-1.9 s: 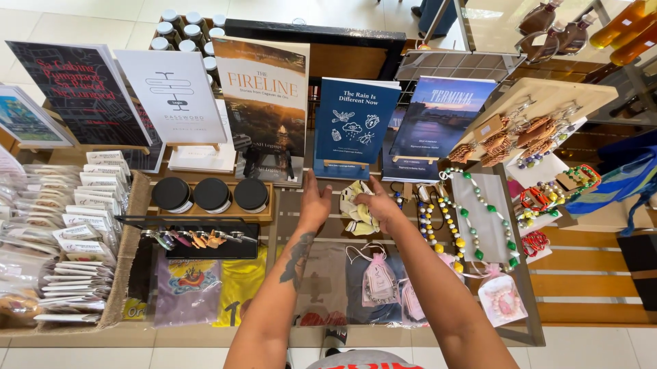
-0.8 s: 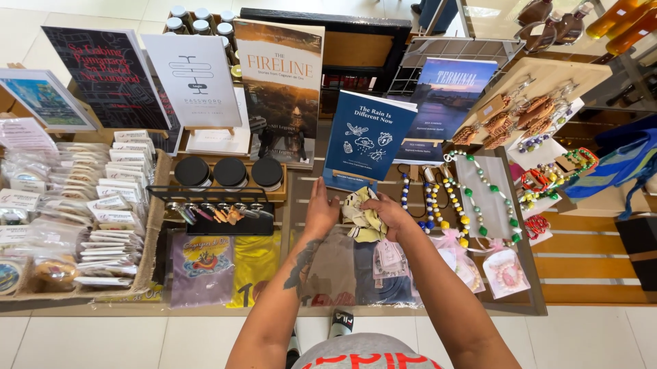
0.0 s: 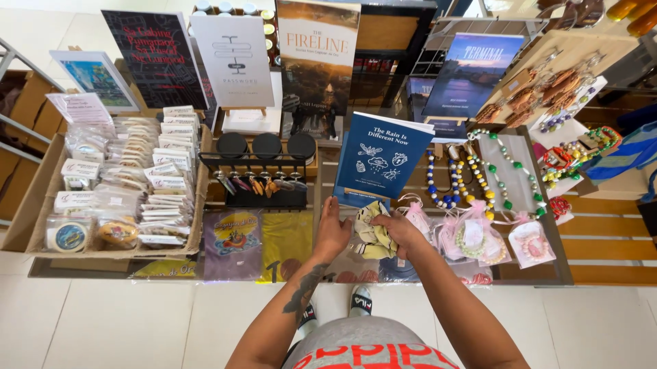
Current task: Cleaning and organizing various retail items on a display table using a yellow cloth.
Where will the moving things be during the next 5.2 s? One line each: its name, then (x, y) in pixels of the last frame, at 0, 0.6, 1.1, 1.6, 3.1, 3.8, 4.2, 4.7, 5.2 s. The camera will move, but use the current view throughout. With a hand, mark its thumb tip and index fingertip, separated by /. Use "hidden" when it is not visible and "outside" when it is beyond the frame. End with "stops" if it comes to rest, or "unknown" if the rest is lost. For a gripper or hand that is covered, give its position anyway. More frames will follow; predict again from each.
yellow cloth: (375, 231) (366, 261) (363, 254) (372, 252) (399, 226) (392, 235) (385, 241) (377, 242) (375, 245)
blue book "The Rain Is Different Now": (382, 157) (378, 185) (368, 184) (358, 179) stops
small wooden easel: (364, 195) (358, 221) (352, 220) stops
blue book "The Rain Is Different Now" (second copy): (357, 196) (345, 215) (341, 216) (344, 211) (355, 219) stops
left hand: (349, 219)/(333, 199) (341, 250)/(325, 225) (337, 258)/(321, 232) (342, 254)/(325, 231) (324, 207)/(307, 186) (326, 215)/(316, 188) (337, 225)/(324, 212) (341, 220)/(330, 210) (339, 220)/(329, 210)
right hand: (372, 219)/(373, 214) (365, 251)/(375, 238) (361, 243)/(370, 232) (368, 245)/(368, 226) (399, 224)/(396, 191) (391, 229)/(386, 209) (380, 225)/(384, 216) (373, 230)/(375, 212) (373, 233)/(371, 216)

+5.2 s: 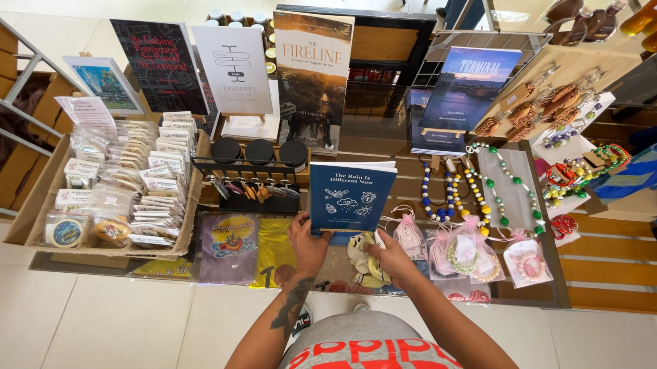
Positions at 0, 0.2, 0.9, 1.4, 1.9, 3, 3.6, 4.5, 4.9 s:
yellow cloth: (366, 259) (363, 262) (355, 264) (351, 259) (351, 255) (355, 262) (357, 267) (330, 280) (303, 284)
blue book "The Rain Is Different Now": (350, 197) (350, 197) (350, 197) (350, 197) (350, 198) (352, 204) (362, 224) (318, 234) (282, 240)
small wooden easel: (342, 231) (342, 231) (343, 231) (343, 231) (344, 231) (347, 238) (345, 249) (308, 268) (280, 276)
left hand: (332, 232)/(323, 222) (331, 233)/(319, 221) (331, 234)/(321, 225) (330, 235)/(321, 225) (332, 236)/(323, 227) (332, 245)/(330, 233) (330, 253)/(329, 241) (300, 274)/(298, 266) (275, 283)/(273, 278)
right hand: (364, 247)/(365, 230) (364, 254)/(367, 238) (358, 265)/(360, 232) (355, 263)/(361, 230) (355, 261)/(361, 224) (359, 264)/(364, 231) (361, 270)/(367, 242) (334, 287)/(334, 257) (311, 293)/(306, 260)

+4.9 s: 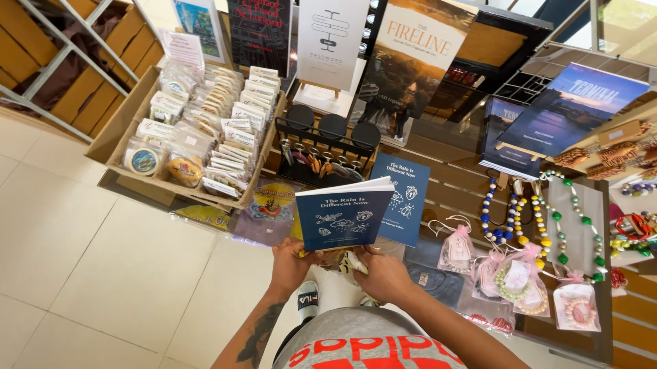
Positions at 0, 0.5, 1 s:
yellow cloth: (349, 264) (335, 261) (338, 263)
blue book "The Rain Is Different Now": (343, 216) (328, 210) (320, 203)
small wooden easel: (331, 251) (318, 245) (314, 235)
left hand: (321, 256)/(320, 250) (306, 249)/(305, 240) (300, 237)/(295, 227)
right hand: (357, 275)/(356, 242) (340, 266)/(341, 238) (343, 274)/(337, 244)

